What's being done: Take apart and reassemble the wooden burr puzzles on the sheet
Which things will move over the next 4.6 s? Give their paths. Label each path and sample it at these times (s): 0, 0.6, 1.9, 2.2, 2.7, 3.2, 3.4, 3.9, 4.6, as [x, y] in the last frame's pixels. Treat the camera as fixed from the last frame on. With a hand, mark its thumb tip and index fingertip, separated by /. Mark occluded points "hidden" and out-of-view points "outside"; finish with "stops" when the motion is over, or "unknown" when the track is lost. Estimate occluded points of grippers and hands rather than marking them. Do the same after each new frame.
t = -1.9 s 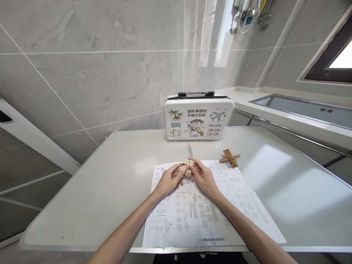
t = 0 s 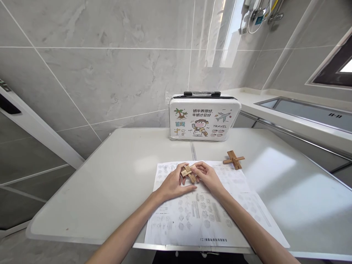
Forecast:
small light wooden burr puzzle: [188, 173] [188, 175] [181, 165] [182, 165] [186, 170] [185, 171] [185, 171] [186, 169] [191, 164]
left hand: [196, 187]/[189, 166] [192, 186]/[191, 168] [188, 171]/[181, 160] [188, 174]/[183, 161] [191, 179]/[188, 164] [191, 180]/[189, 164] [191, 180]/[190, 164] [192, 178]/[190, 162] [190, 177]/[188, 159]
right hand: [192, 168]/[192, 169] [192, 168]/[193, 169] [193, 171]/[193, 169] [194, 170]/[190, 165] [193, 171]/[190, 167] [193, 171]/[190, 167] [192, 172]/[188, 169] [194, 168]/[191, 165] [198, 162]/[197, 173]

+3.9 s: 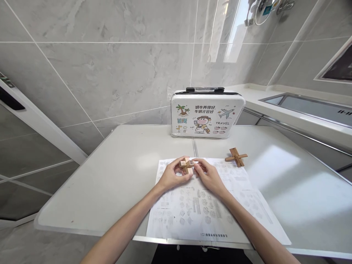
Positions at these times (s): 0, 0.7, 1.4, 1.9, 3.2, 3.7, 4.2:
small light wooden burr puzzle: [187, 166] [193, 160] [220, 155] stops
left hand: [193, 175]/[191, 159] [191, 173]/[189, 156] [190, 169]/[189, 162] [191, 169]/[190, 166] [188, 166]/[188, 166] stops
right hand: [196, 164]/[192, 162] [199, 158]/[198, 170] [218, 153]/[218, 157] [209, 155]/[208, 161] [193, 165]/[195, 172] stops

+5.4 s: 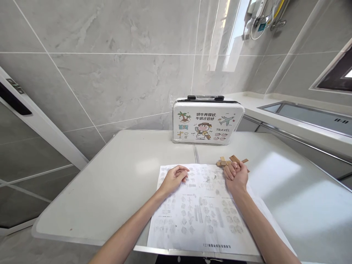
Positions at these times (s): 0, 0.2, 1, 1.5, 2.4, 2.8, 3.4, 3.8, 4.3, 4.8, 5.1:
dark wooden cross puzzle piece with side notch: [238, 162] [241, 158] [194, 181] [189, 176] [189, 176] [189, 177] [189, 174] [189, 175] [189, 175] [190, 179] [190, 180]
left hand: [189, 172]/[189, 173] [189, 171]/[189, 173] [197, 198]/[193, 162] [199, 194]/[191, 165] [197, 192]/[190, 166] [196, 193]/[191, 166] [198, 194]/[189, 160] [195, 189]/[191, 165] [195, 187]/[190, 167] [195, 193]/[193, 168] [194, 191]/[193, 170]
right hand: [238, 160]/[237, 169] [233, 157]/[229, 169] [200, 183]/[214, 197] [196, 173]/[200, 186] [196, 173]/[199, 187] [195, 174]/[196, 184] [196, 173]/[193, 176] [195, 175]/[192, 176] [195, 175]/[193, 174] [197, 173]/[197, 179] [196, 174]/[198, 182]

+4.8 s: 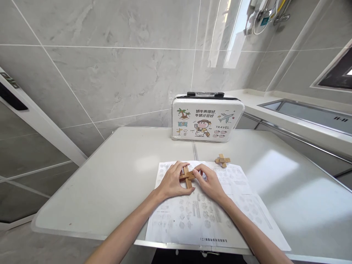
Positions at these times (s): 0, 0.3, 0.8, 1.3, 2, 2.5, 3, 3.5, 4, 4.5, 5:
dark wooden cross puzzle piece with side notch: [188, 176] [188, 176] [188, 175] [187, 173] [192, 167] [193, 165] [196, 161] [193, 164] [191, 167] [188, 174] [193, 172]
dark wooden notched slat: hidden hidden hidden hidden [184, 165] [186, 168] [176, 158] [172, 161] [169, 162] [164, 163] [164, 163]
dark wooden slotted slat: hidden hidden hidden hidden [190, 161] [191, 160] [195, 160] [191, 163] [188, 165] [185, 172] [181, 170]
left hand: [193, 189]/[191, 165] [192, 188]/[191, 167] [193, 189]/[190, 166] [191, 186]/[188, 163] [188, 170]/[189, 167] [186, 169]/[193, 166] [176, 158]/[179, 158] [170, 162]/[171, 165] [172, 159]/[173, 157] [190, 190]/[190, 165] [187, 183]/[186, 164]
right hand: [195, 170]/[195, 175] [194, 171]/[196, 178] [194, 170]/[197, 178] [195, 168]/[198, 177] [197, 166]/[201, 177] [199, 164]/[203, 175] [204, 161]/[209, 174] [201, 163]/[205, 174] [198, 165]/[203, 176] [195, 169]/[200, 181] [198, 167]/[207, 178]

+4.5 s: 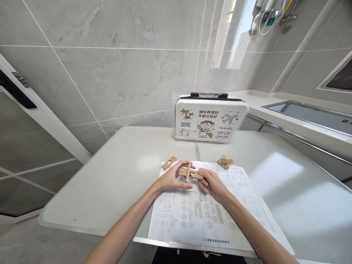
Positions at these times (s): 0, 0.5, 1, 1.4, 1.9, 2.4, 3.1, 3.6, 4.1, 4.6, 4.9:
small light wooden burr puzzle: [225, 161] [225, 161] [225, 161] [225, 161] [225, 161] [225, 161] [225, 161] [223, 160] [195, 169] [189, 168] [190, 171]
dark wooden cross puzzle piece with side notch: [191, 174] [196, 171] [194, 168] [191, 168] [189, 168] [185, 169] [177, 161] [177, 161] [176, 162] hidden hidden
dark wooden slotted slat: [188, 172] [184, 169] [180, 168] [181, 170] [183, 170] [180, 170] hidden hidden [170, 164] stops
left hand: [193, 189]/[193, 165] [190, 182]/[189, 164] [187, 179]/[182, 160] [189, 182]/[183, 163] [190, 177]/[184, 158] [190, 179]/[186, 163] [178, 167]/[178, 158] [181, 168]/[182, 162] [187, 167]/[191, 169] [191, 173]/[189, 161] [194, 180]/[191, 163]
right hand: [198, 169]/[202, 181] [201, 167]/[209, 178] [199, 167]/[205, 177] [195, 171]/[202, 180] [192, 177]/[193, 175] [193, 179]/[187, 175] [208, 164]/[215, 157] [216, 160]/[221, 157] [200, 174]/[199, 176] [198, 170]/[193, 172] [192, 177]/[191, 181]

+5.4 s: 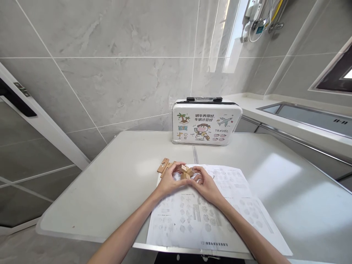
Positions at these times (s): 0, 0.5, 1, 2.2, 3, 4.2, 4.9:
left hand: [192, 181]/[186, 165] [191, 181]/[186, 165] [190, 178]/[183, 163] [186, 179]/[181, 164] [188, 184]/[186, 167] [159, 156]/[158, 156] [160, 158]/[160, 158]
right hand: [189, 179]/[191, 171] [193, 175]/[191, 170] [193, 175]/[192, 173] [196, 171]/[195, 173] [193, 174]/[197, 178] [196, 174]/[194, 177] [198, 172]/[198, 176]

